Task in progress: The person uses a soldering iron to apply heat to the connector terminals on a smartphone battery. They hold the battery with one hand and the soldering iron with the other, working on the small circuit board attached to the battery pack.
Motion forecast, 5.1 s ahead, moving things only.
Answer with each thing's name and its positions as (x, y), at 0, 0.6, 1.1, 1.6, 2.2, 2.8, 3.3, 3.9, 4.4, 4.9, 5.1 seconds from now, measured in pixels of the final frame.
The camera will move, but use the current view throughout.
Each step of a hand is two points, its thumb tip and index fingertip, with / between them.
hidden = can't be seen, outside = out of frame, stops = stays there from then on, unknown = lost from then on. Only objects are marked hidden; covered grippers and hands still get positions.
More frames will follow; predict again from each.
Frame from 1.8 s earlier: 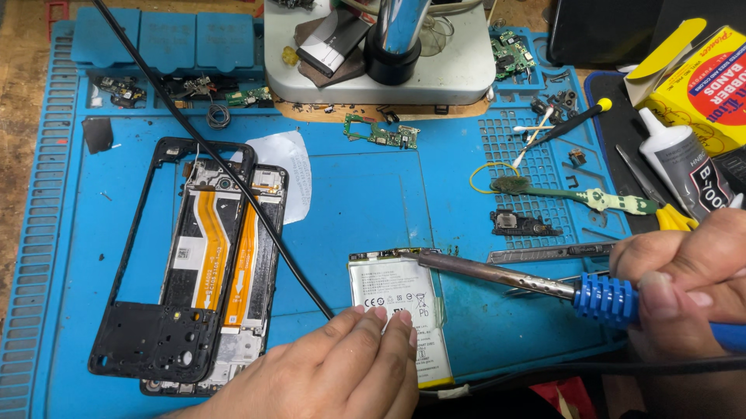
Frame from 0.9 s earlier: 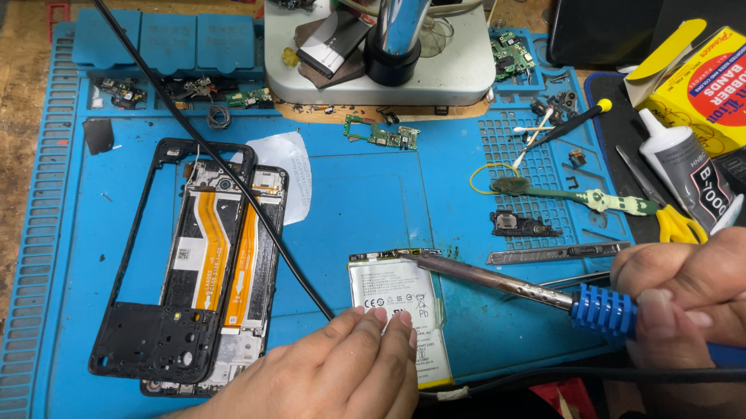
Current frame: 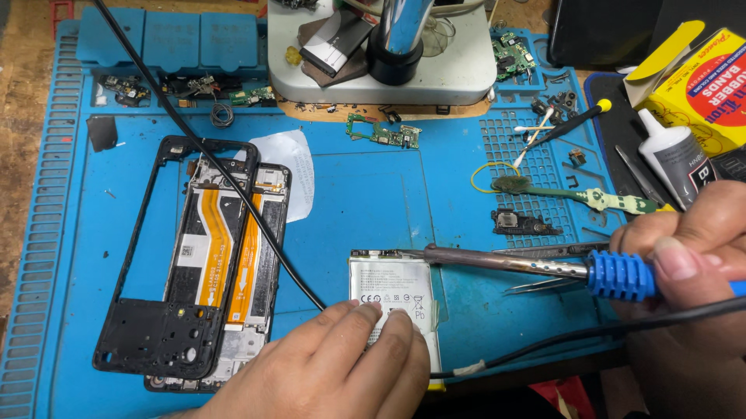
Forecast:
blue-handled soldering iron: (619, 276) (606, 267) (604, 285) (597, 281) (595, 305) (597, 307) (597, 307) (596, 308) (594, 311) (593, 317) (593, 318)
right hand: (674, 253)/(685, 280) (651, 236)/(672, 270) (656, 251)/(671, 277) (638, 250)/(668, 260) (628, 300)/(671, 312) (632, 304)/(676, 317) (633, 302)/(674, 317) (629, 304)/(671, 320) (626, 300)/(666, 319) (630, 307)/(665, 327) (628, 310)/(667, 331)

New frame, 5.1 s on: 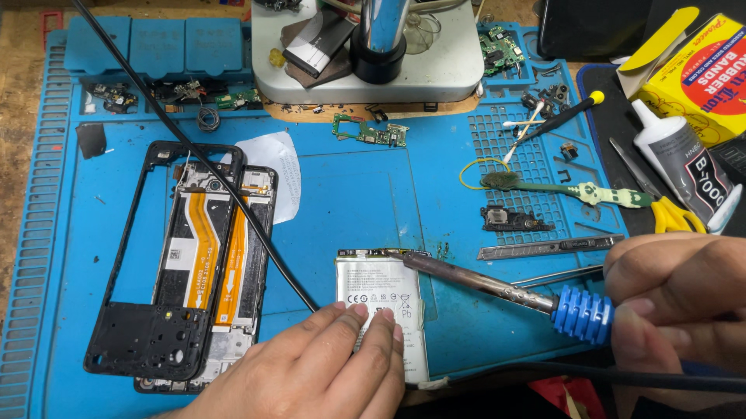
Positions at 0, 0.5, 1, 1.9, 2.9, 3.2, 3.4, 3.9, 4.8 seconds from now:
blue-handled soldering iron: (583, 315) (582, 315) (582, 319) (586, 305) (597, 263) (596, 261) (596, 263) (577, 281) (579, 322)
right hand: (618, 307)/(656, 327) (617, 309)/(656, 327) (616, 322)/(649, 330) (631, 307)/(654, 298) (639, 230)/(658, 254) (634, 222)/(658, 253) (633, 226)/(659, 258) (618, 240)/(659, 267) (602, 319)/(647, 345)

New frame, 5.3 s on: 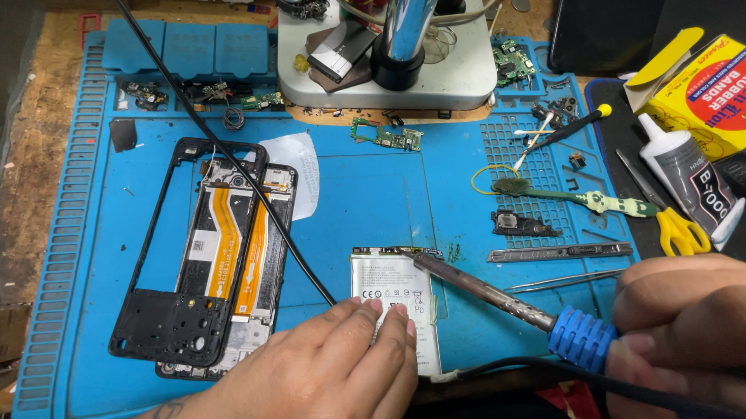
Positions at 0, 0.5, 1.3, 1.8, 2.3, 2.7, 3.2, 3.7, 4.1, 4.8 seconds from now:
blue-handled soldering iron: (582, 339) (594, 242) (595, 245) (606, 237) (609, 237) (599, 233) (587, 242) (576, 262) (575, 288) (563, 325)
left hand: (385, 364)/(392, 331) (389, 355)/(399, 329) (391, 348)/(401, 328) (389, 351)/(397, 329) (388, 351)/(397, 328) (387, 350)/(394, 325) (375, 359)/(389, 324) (381, 363)/(397, 330) (381, 353)/(399, 324) (379, 352)/(397, 327)
right hand: (624, 320)/(667, 338) (634, 211)/(677, 230) (632, 211)/(679, 241) (649, 203)/(678, 237) (652, 202)/(682, 226) (644, 194)/(675, 222) (625, 196)/(681, 213) (608, 225)/(676, 262) (607, 261)/(665, 284) (590, 318)/(645, 338)

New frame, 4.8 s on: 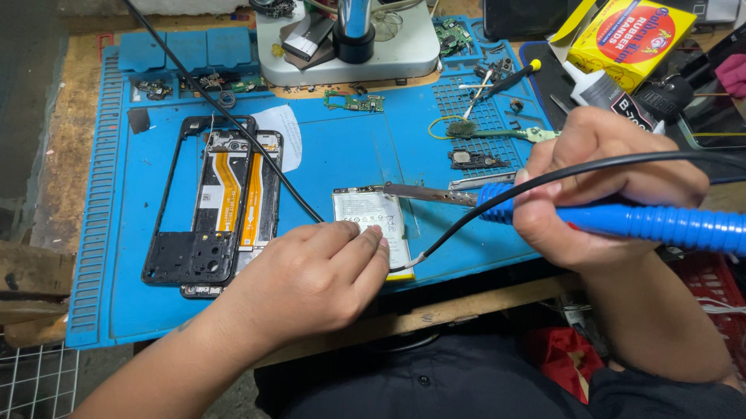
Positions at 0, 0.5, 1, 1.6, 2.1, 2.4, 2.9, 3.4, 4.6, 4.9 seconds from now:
blue-handled soldering iron: (498, 203) (497, 222) (494, 249) (533, 254) (548, 199) (545, 211) (535, 211) (532, 214) (505, 246) (506, 247)
white smartphone battery: (371, 234) (373, 233) (372, 233) (358, 241) (363, 227) (353, 225) (354, 218) stops
left hand: (361, 264)/(373, 238) (362, 272)/(371, 243) (362, 274)/(369, 246) (364, 275)/(361, 263) (368, 282)/(352, 277) (369, 284)/(386, 245) (366, 272)/(372, 248) stops
right hand: (516, 190)/(557, 195) (516, 221)/(562, 228) (512, 245)/(550, 262) (544, 281)/(568, 285) (598, 175)/(631, 193) (588, 183)/(625, 194) (573, 183)/(611, 191) (568, 184)/(603, 194) (523, 280)/(542, 255) (524, 278)/(544, 250)

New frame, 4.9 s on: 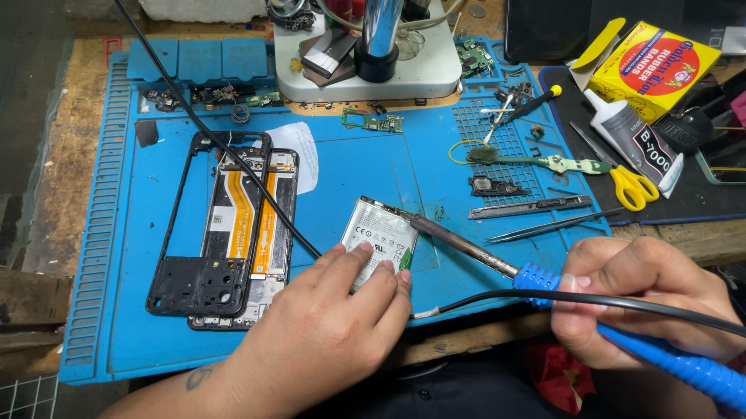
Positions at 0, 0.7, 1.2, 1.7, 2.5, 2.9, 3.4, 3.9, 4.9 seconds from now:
blue-handled soldering iron: (536, 284) (536, 284) (536, 284) (534, 284) (569, 267) (588, 238) (579, 235) (570, 232) (559, 227)
right hand: (555, 318)/(578, 290) (551, 309)/(578, 296) (553, 311)/(581, 301) (549, 309)/(574, 289) (581, 289)/(618, 294) (632, 222)/(661, 238) (621, 208)/(658, 223) (609, 202)/(645, 221) (592, 193)/(640, 213)

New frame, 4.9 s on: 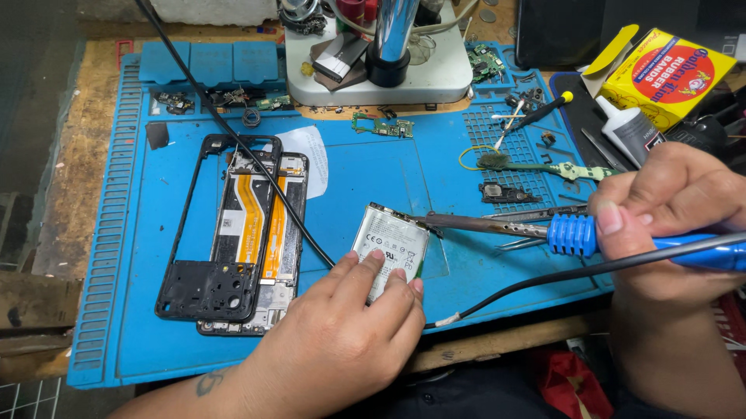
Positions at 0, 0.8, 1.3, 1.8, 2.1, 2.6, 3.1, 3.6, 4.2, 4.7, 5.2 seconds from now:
blue-handled soldering iron: (571, 235) (573, 250) (563, 268) (560, 280) (557, 290) (552, 298) (549, 305) (530, 298) (571, 293) (614, 231) (588, 239)
white smartphone battery: (386, 253) (386, 254) (384, 255) (382, 254) (384, 255) (384, 256) (384, 256) (388, 256) (377, 248) (372, 246) (372, 244)
left hand: (399, 319)/(407, 289) (402, 318)/(408, 291) (402, 317)/(405, 293) (398, 317)/(406, 293) (399, 319)/(409, 294) (396, 322)/(409, 293) (396, 323)/(411, 292) (396, 327)/(410, 296) (387, 314)/(384, 298) (382, 304)/(378, 294) (381, 305)/(379, 294)
right hand: (606, 201)/(655, 222) (608, 221)/(643, 236) (597, 284)/(635, 274) (582, 316)/(620, 295) (575, 325)/(611, 309) (573, 310)/(602, 318) (561, 318)/(595, 329) (541, 336)/(576, 329) (580, 315)/(628, 322) (677, 237)/(682, 249) (638, 208)/(666, 227)

